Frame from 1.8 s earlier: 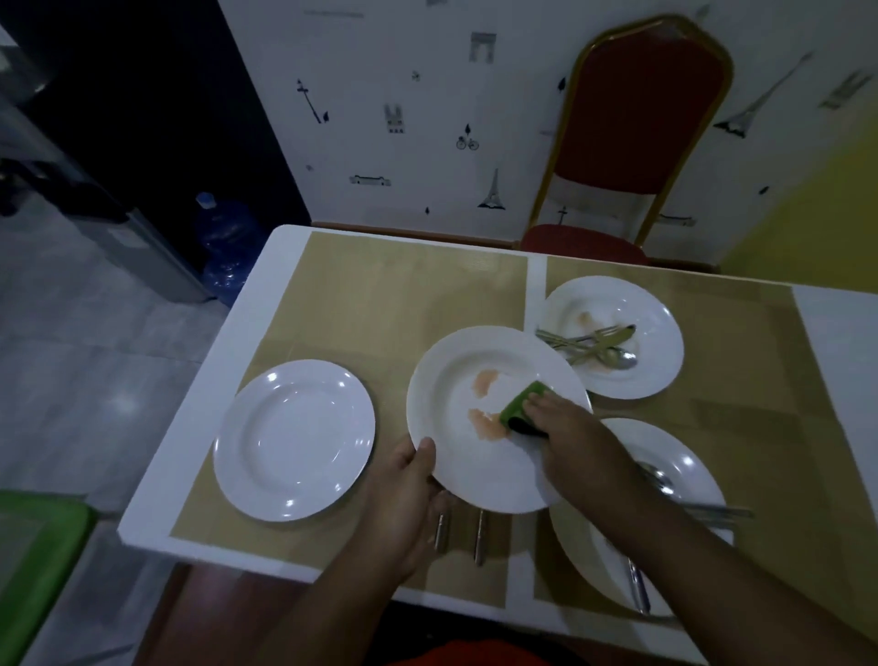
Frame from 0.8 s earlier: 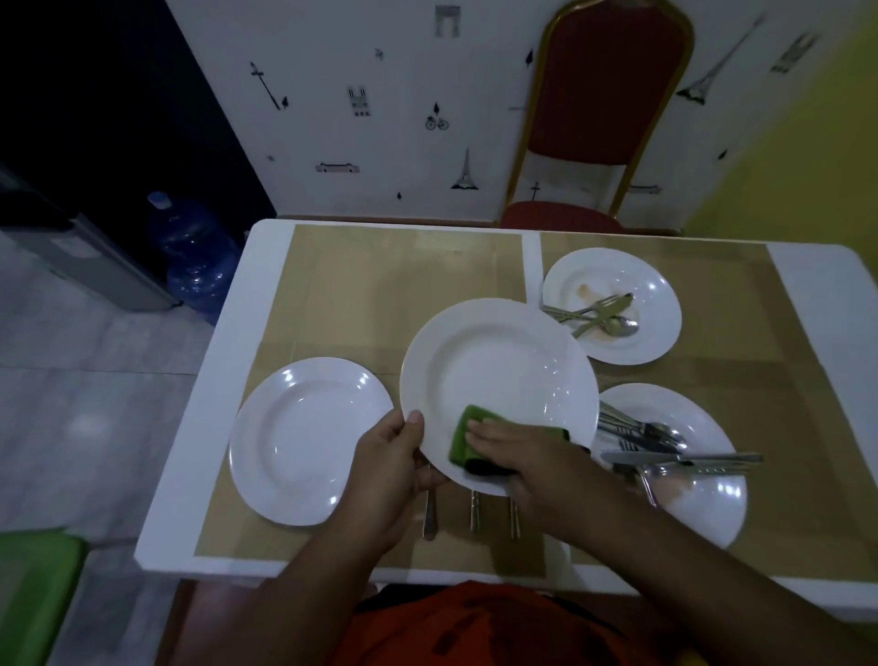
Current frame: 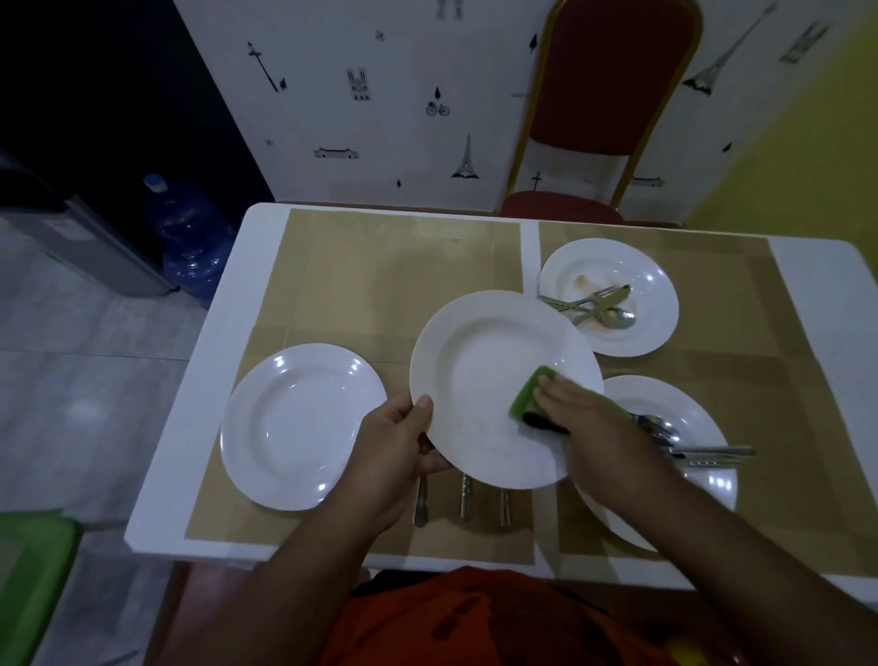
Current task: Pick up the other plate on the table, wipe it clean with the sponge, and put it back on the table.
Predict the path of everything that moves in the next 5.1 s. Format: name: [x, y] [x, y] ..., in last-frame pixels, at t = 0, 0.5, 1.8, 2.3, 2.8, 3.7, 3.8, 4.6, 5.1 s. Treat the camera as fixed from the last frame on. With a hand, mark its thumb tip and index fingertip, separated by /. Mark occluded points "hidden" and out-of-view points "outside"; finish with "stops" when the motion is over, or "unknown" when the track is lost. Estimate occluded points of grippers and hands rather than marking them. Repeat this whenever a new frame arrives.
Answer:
white plate: [505, 389] [542, 402] [488, 406] [490, 383] [481, 359] [484, 354] [482, 356] [466, 368] [462, 383]
green sponge: [539, 398] [453, 366] [517, 415] [450, 421] [476, 414] [551, 286] [575, 287] [481, 395] [477, 440]
left hand: [425, 401]/[443, 391] [455, 410]/[472, 399] [408, 420]/[426, 409] [411, 402]/[433, 396] [410, 380]/[425, 370] [431, 339]/[435, 355] [413, 337]/[427, 365] [389, 366]/[424, 365] [394, 377]/[416, 374]
right hand: [548, 428]/[533, 378] [475, 391]/[448, 343] [550, 438]/[502, 391] [486, 447]/[440, 399] [498, 444]/[468, 402] [573, 327]/[567, 260] [583, 322]/[594, 264] [507, 428]/[486, 375] [519, 462]/[464, 429]

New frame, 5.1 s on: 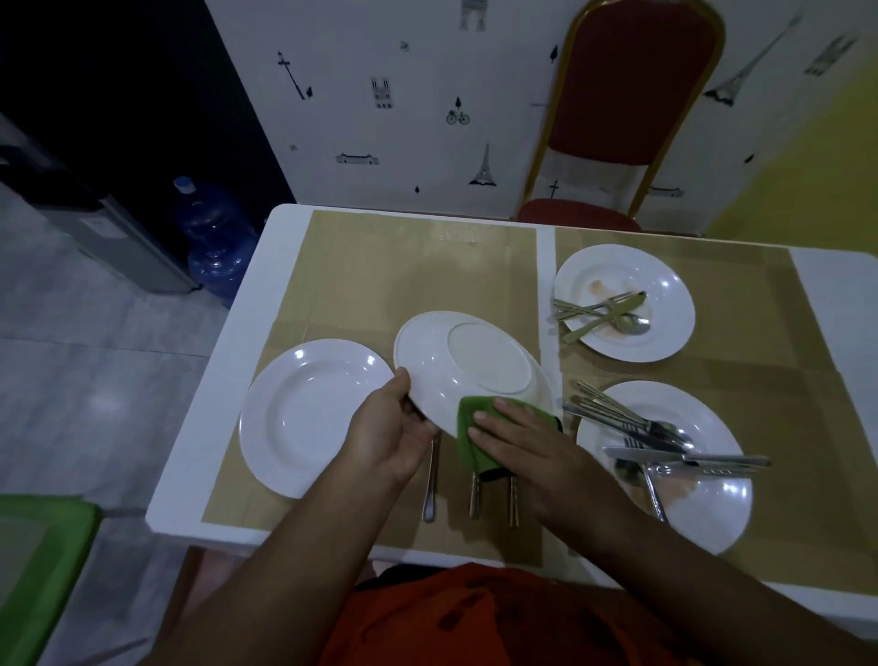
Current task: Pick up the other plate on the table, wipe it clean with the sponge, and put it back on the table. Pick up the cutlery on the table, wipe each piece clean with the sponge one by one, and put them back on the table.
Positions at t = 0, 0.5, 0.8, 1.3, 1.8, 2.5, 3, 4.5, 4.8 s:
white plate: [475, 379] [467, 373] [501, 390] [492, 409] [445, 274] [352, 265] [348, 271] stops
green sponge: [488, 434] [522, 393] [533, 327] [516, 381] [489, 290] [412, 302] [416, 317] [729, 424] [726, 429]
left hand: [409, 371]/[431, 369] [396, 371]/[412, 363] [423, 372]/[449, 371] [453, 392]/[465, 386] [428, 305]/[438, 307] [354, 312]/[345, 312] [354, 306]/[351, 319] [633, 407]/[630, 398] [622, 399]/[615, 396]
right hand: [529, 457]/[476, 423] [548, 425]/[523, 374] [546, 332]/[530, 302] [536, 409]/[516, 362] [509, 304]/[488, 265] [432, 315]/[417, 282] [438, 339]/[418, 299] [759, 462]/[747, 410] [751, 469]/[743, 414]

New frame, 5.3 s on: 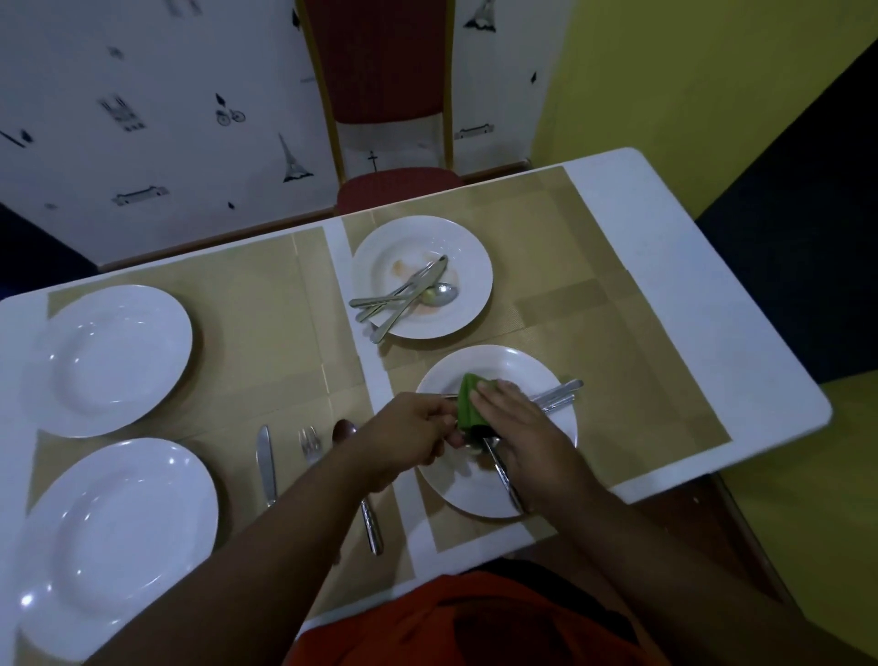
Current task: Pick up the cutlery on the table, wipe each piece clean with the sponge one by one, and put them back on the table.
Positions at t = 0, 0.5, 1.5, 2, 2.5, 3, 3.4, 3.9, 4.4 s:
green sponge: [475, 405] [486, 388] [515, 396] [474, 401] [373, 402] [295, 379] [273, 340] [283, 353] [308, 376]
metal fork: hidden [458, 437] [463, 444] [410, 425] [337, 446] [270, 416] [256, 357] [251, 353] [248, 355]
left hand: [448, 418]/[469, 421] [449, 444]/[465, 446] [449, 450]/[456, 464] [402, 430]/[416, 437] [347, 427]/[325, 420] [253, 389]/[259, 390] [243, 345]/[240, 342] [249, 380]/[237, 341] [294, 402]/[280, 362]
right hand: [507, 436]/[477, 388] [521, 425]/[493, 368] [544, 425]/[525, 379] [507, 426]/[479, 379] [420, 417]/[372, 378] [343, 391]/[294, 355] [310, 349]/[277, 318] [313, 372]/[283, 336] [355, 391]/[310, 350]

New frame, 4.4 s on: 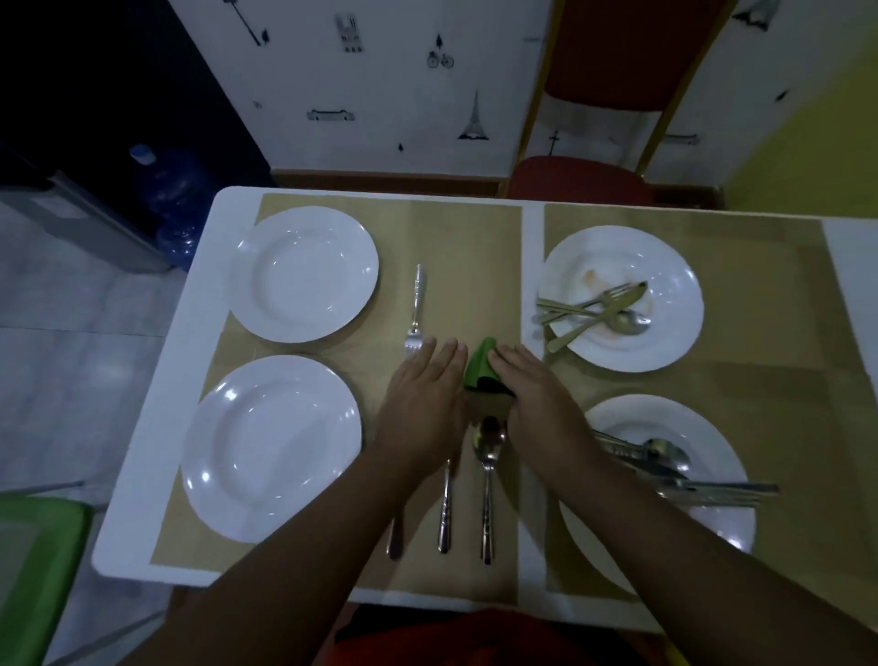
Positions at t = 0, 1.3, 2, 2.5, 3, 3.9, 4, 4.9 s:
green sponge: [486, 368] [724, 488] [696, 474] [681, 473] [649, 455] [699, 424] [671, 424] [565, 403]
metal table knife: hidden hidden hidden [593, 462] [608, 483] [614, 466] [602, 464] [491, 440]
left hand: [465, 390]/[461, 343] [606, 430]/[591, 419] [600, 429]/[589, 421] [583, 461]/[581, 452] [587, 490]/[597, 492] [579, 477]/[585, 491] [573, 474]/[579, 478] [503, 411]/[511, 424]
right hand: [527, 402]/[497, 343] [754, 541]/[744, 476] [713, 520]/[716, 457] [698, 519]/[698, 456] [671, 505]/[660, 440] [734, 473]/[724, 406] [705, 476]/[692, 408] [607, 436]/[577, 376]

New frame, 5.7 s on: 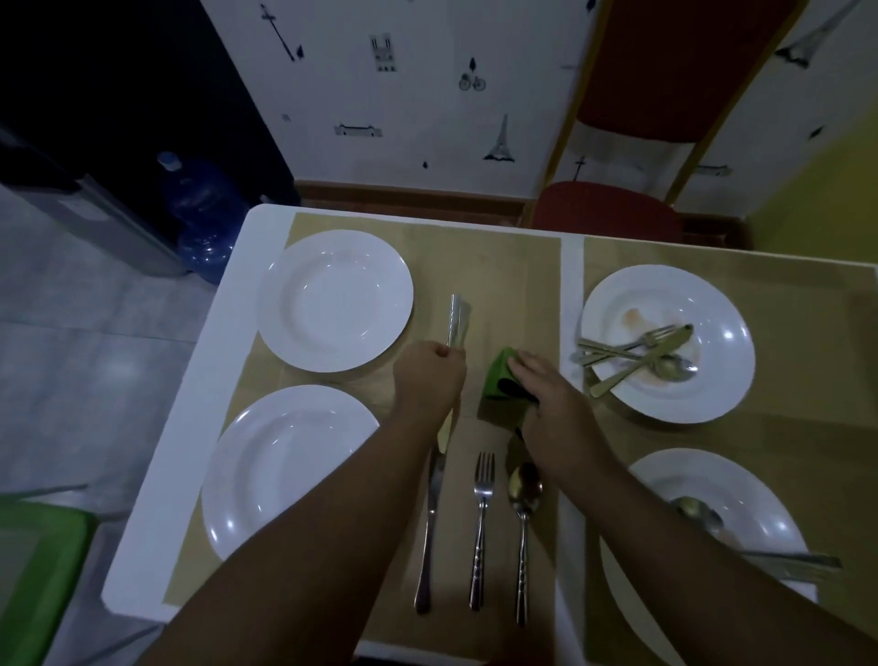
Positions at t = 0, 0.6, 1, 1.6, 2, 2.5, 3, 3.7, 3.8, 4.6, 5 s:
green sponge: [505, 378] [505, 366] [504, 366] [506, 371] [533, 387] [540, 404] [519, 398] [559, 422] [557, 420] [737, 533] [753, 551]
metal fork: [460, 334] [460, 334] [460, 334] [460, 334] [499, 340] [504, 360] stops
metal table knife: [450, 373] [463, 373] [457, 356] [454, 341] [456, 350] stops
metal spoon: [682, 508] [682, 508] [682, 508] [682, 508] [682, 508] [682, 508] [682, 508] [682, 508] [682, 508] [662, 533] [687, 564]
left hand: [453, 349]/[457, 373] [466, 332]/[471, 343] [465, 332]/[452, 332] [474, 377]/[469, 334] [504, 396]/[508, 339] [494, 395]/[496, 341] [450, 399]/[459, 341] [504, 405]/[509, 354] [510, 404]/[512, 353] [665, 541]/[641, 520] [675, 563]/[669, 575]
right hand: [543, 405]/[515, 353] [536, 384]/[518, 338] [530, 386]/[516, 341] [537, 392]/[522, 343] [563, 416]/[550, 365] [573, 430]/[561, 376] [551, 423]/[532, 371] [594, 456]/[572, 398] [593, 456]/[571, 397] [786, 581]/[753, 507] [796, 592]/[773, 525]

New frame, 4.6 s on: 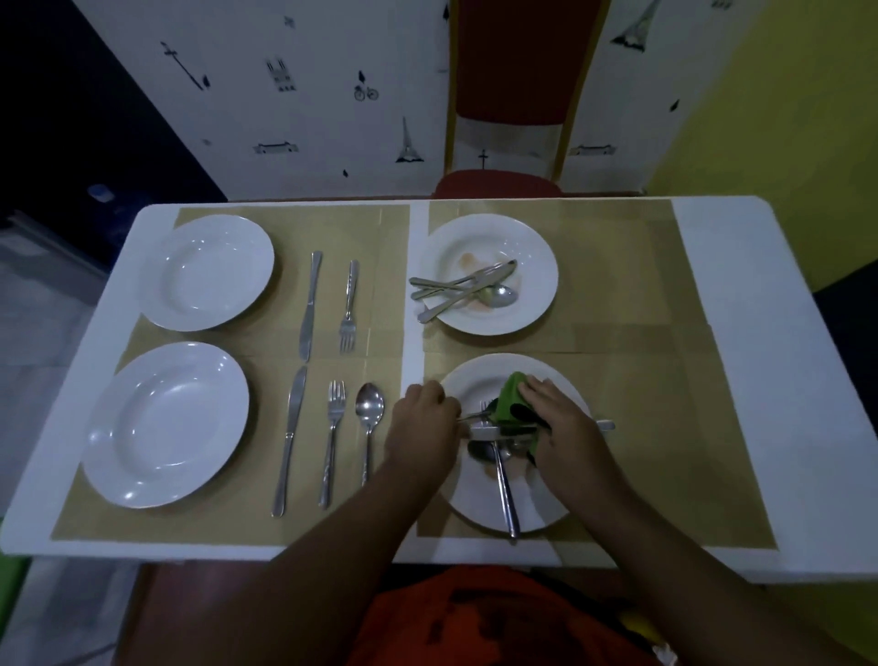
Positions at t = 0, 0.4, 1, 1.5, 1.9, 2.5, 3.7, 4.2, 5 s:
green sponge: [513, 401] [515, 408] [513, 384] [528, 394] [494, 414] [492, 420] [470, 375] [412, 346] [402, 304]
metal spoon: [469, 417] [478, 432] [472, 436] [475, 436] [467, 438] [473, 444] [419, 402] [373, 341] [379, 298]
left hand: [469, 422]/[456, 412] [471, 434]/[466, 445] [452, 443]/[462, 442] [449, 433]/[463, 441] [452, 432]/[466, 450] [465, 443]/[473, 462] [417, 384]/[428, 379] [374, 336]/[374, 332] [384, 324]/[382, 292]
right hand: [550, 431]/[523, 378] [548, 434]/[526, 383] [547, 418]/[527, 362] [562, 423]/[541, 370] [519, 450]/[499, 397] [518, 451]/[495, 401] [513, 404]/[478, 355] [449, 373]/[418, 327] [430, 324]/[413, 286]

